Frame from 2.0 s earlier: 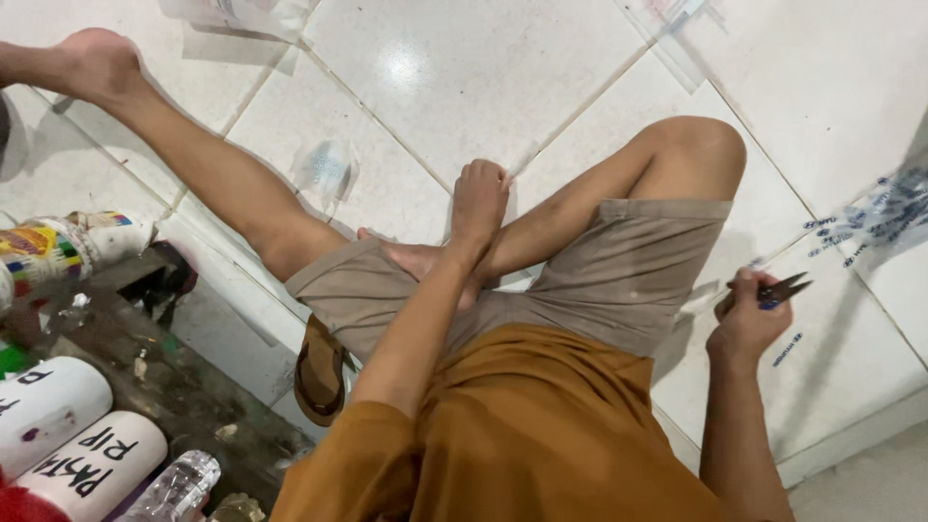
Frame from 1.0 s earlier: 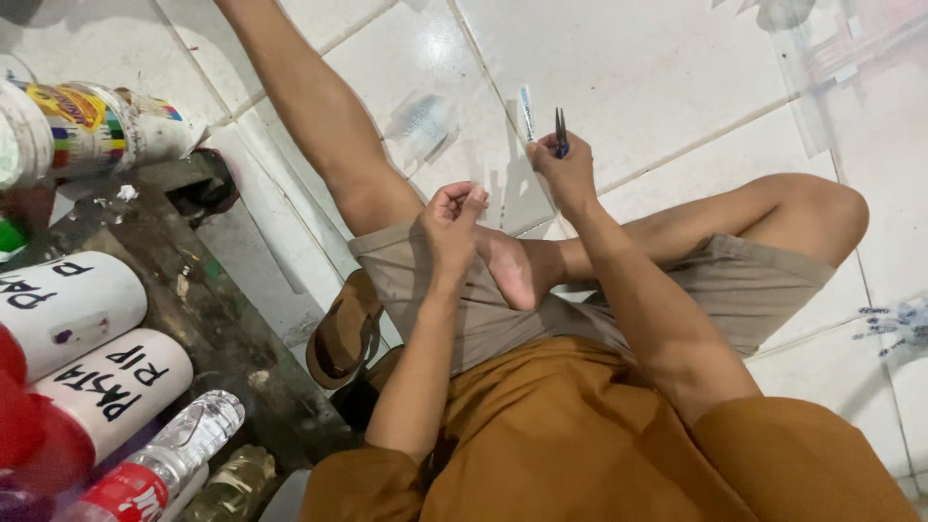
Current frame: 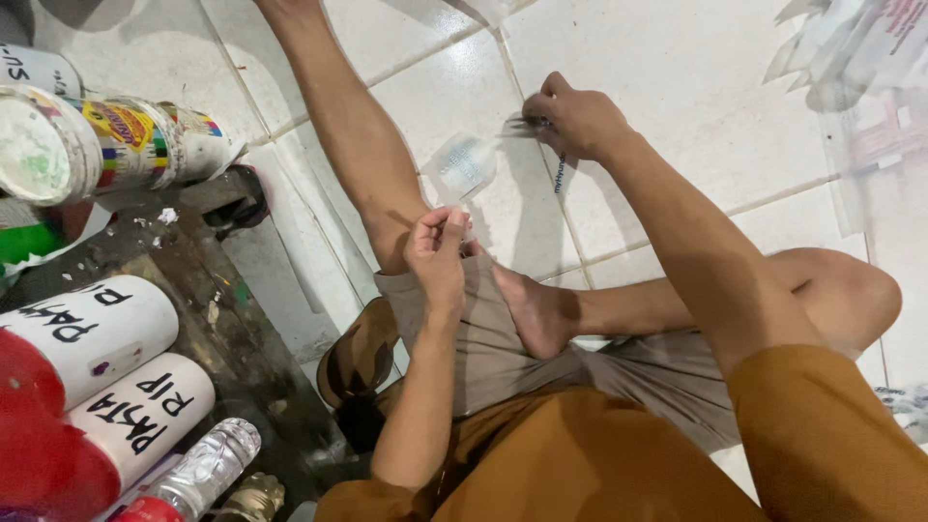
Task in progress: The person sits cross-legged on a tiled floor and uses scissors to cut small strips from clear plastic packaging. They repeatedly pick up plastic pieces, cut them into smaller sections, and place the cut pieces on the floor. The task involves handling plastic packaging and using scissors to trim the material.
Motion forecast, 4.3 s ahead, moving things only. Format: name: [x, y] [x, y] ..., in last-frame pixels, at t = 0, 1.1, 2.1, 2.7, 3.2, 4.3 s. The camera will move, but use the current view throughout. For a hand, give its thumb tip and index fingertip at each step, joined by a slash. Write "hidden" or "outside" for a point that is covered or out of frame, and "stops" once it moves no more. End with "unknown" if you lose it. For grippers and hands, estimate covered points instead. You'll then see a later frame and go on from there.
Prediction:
blue-handled thread snips: [528, 126] [812, 362] [868, 404] [575, 257] [627, 259] [619, 264]
myHyundaiCare label strip: [560, 171] [545, 156] stops
blank clear plastic strip: [464, 212] [766, 314] hidden hidden hidden hidden
pile of cut Hyundai labels: [905, 409] [905, 409] [905, 409] outside outside outside
left hand: [454, 213]/[454, 214] [741, 333]/[736, 323] [885, 388]/[877, 389] [584, 238]/[583, 239] [640, 240]/[633, 239] [631, 247]/[624, 244]
right hand: [535, 132]/[532, 115] [751, 348]/[764, 336] [919, 430]/outside outside outside outside

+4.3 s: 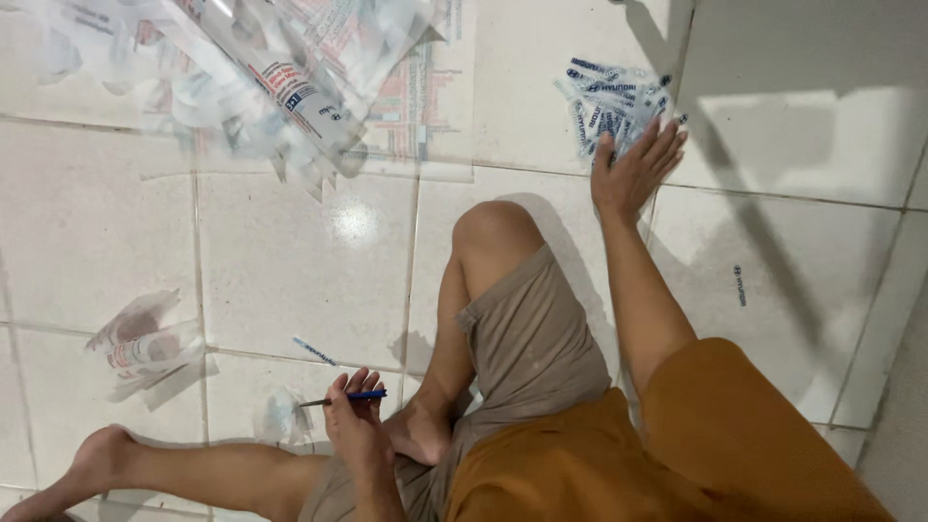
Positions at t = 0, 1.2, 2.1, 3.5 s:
blue-handled thread snips: [348, 397] [339, 413] [312, 495] [247, 427]
pile of cut Hyundai labels: [619, 107] [530, 120] stops
Hyundai logo label strip: [740, 286] [737, 286] [349, 302] [365, 270]
left hand: [331, 391]/[344, 379] [322, 408]/[333, 396] [291, 500]/[300, 479] [256, 437]/[247, 430]
right hand: [608, 133]/[660, 117] [734, 305]/[761, 294] [376, 305]/[378, 298] [323, 409]/[298, 373]

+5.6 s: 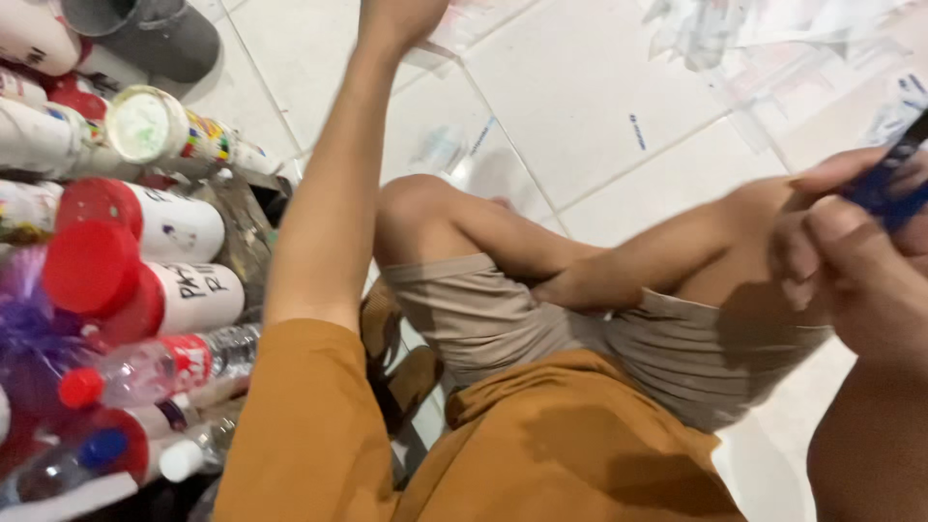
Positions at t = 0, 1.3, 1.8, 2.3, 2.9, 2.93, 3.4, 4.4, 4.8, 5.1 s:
blue-handled thread snips: [892, 177] [884, 197] outside [871, 305] [826, 352] [824, 355] [811, 344] [810, 345] [816, 353] [821, 353]
clear plastic piece with Hyundai lettering: hidden [794, 195] [851, 253] [851, 257] [828, 293] [827, 297] [835, 285] [836, 299] [838, 310] [828, 313]
right hand: [832, 205]/[806, 189] [836, 183]/[843, 178] [890, 271]/[895, 265] [861, 294]/[834, 297] [844, 348]/[805, 334] [843, 348]/[803, 334] [829, 342]/[788, 345] [828, 351]/[781, 350] [836, 353]/[792, 351] [842, 351]/[803, 356]

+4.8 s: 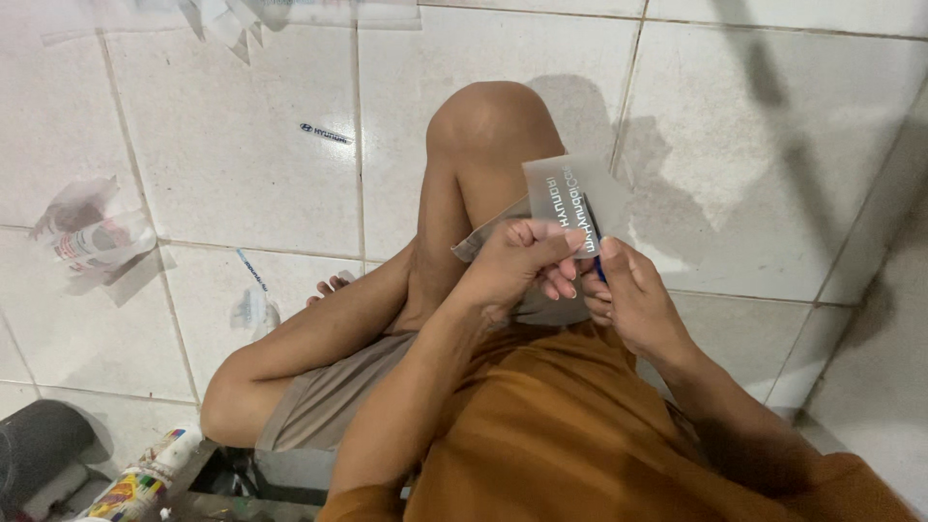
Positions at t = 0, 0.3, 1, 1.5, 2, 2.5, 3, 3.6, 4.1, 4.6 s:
blue-handled thread snips: [596, 252] [598, 252] [610, 217] [641, 210] [642, 184] [601, 257] [582, 269] [579, 245] [602, 228] [639, 212]
clear plastic piece with Hyundai lettering: [573, 204] [572, 207] [588, 214] [594, 260] [583, 218] [550, 206] [533, 204] [548, 212] [565, 216] [575, 244]
left hand: [582, 237]/[578, 252] [584, 241]/[586, 250] [600, 256]/[600, 267] [594, 289]/[592, 295] [560, 294]/[545, 216] [538, 211]/[545, 223] [539, 205]/[540, 211] [551, 214]/[552, 237] [574, 225]/[572, 245] [580, 251]/[571, 263]
right hand: [610, 237]/[579, 269] [612, 234]/[589, 269] [624, 219]/[605, 264] [653, 203]/[623, 231] [604, 194]/[609, 215] [612, 255]/[576, 260] [587, 264]/[555, 277] [585, 252]/[557, 266] [611, 237]/[581, 260] [610, 228]/[604, 234]

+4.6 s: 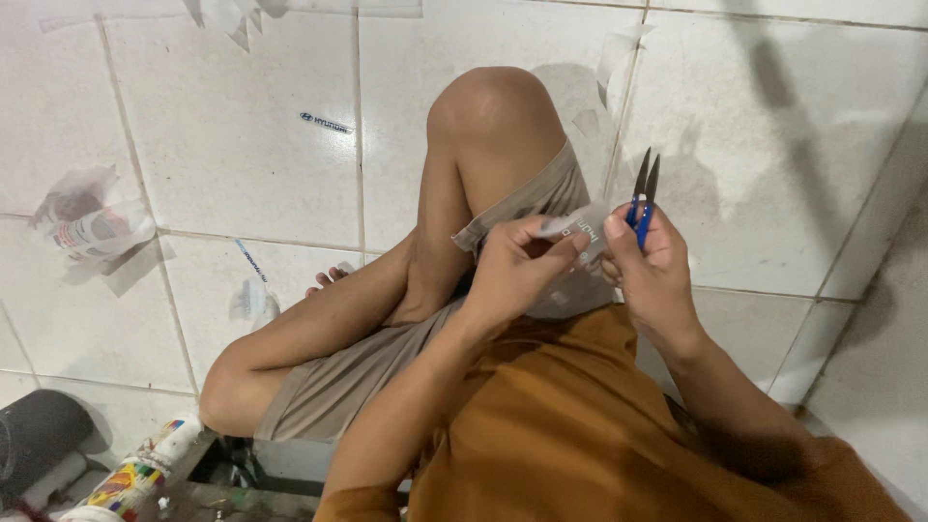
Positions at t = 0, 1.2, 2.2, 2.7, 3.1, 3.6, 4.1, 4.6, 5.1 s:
blue-handled thread snips: [642, 200] [581, 256] [598, 235] [639, 217] [596, 225] [564, 225] [562, 198] [583, 287] [569, 271]
clear plastic piece with Hyundai lettering: [577, 232] [545, 193] [577, 221] [586, 256] [549, 244] [508, 235] [521, 206] [528, 197] [532, 201]
left hand: [582, 239]/[573, 251] [554, 228]/[548, 236] [594, 259]/[592, 262] [593, 273]/[583, 277] [534, 251]/[539, 244] [488, 237]/[500, 221] [506, 241]/[506, 232] [524, 233]/[532, 232] [535, 242]/[541, 246]
right hand: [613, 216]/[606, 223] [595, 258]/[565, 285] [611, 236]/[583, 268] [649, 206]/[611, 223] [563, 238]/[565, 224] [530, 249]/[534, 241] [528, 215]/[534, 217] [591, 282]/[561, 299] [580, 278]/[557, 302]

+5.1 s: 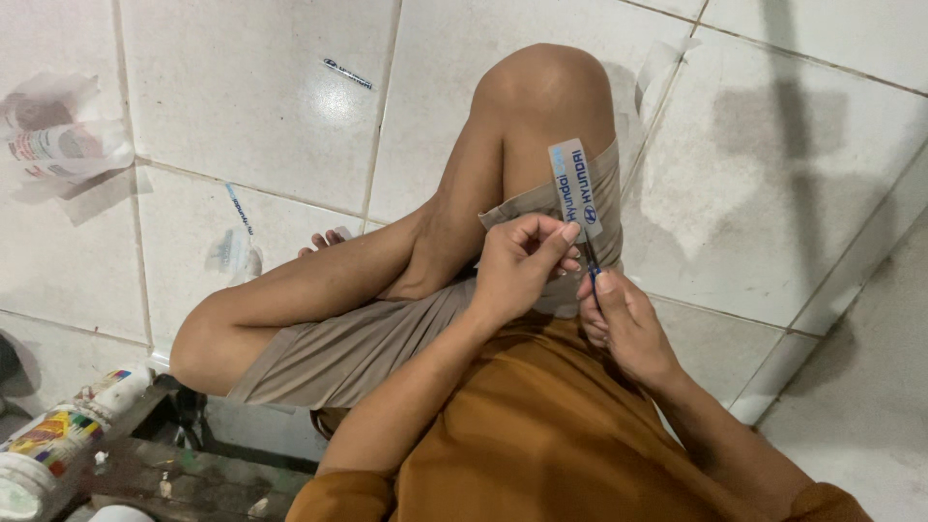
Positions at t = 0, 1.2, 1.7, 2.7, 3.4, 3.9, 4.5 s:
blue-handled thread snips: [593, 265] [584, 244] [564, 242] [410, 215] [310, 142] [287, 76] [319, 47]
clear plastic piece with Hyundai lettering: [574, 188] [568, 199] [542, 207] [392, 213] [283, 139] [308, 95] [184, 195]
left hand: [571, 230]/[574, 236] [566, 229]/[562, 231] [536, 213]/[536, 245] [387, 224]/[401, 253] [255, 127]/[283, 152] [294, 86]/[312, 107] [170, 161]/[181, 187]
right hand: [605, 274]/[575, 295] [595, 256]/[568, 282] [575, 252]/[552, 279] [423, 220]/[427, 258] [316, 142]/[326, 176] [296, 81]/[304, 111] [314, 39]/[321, 66]

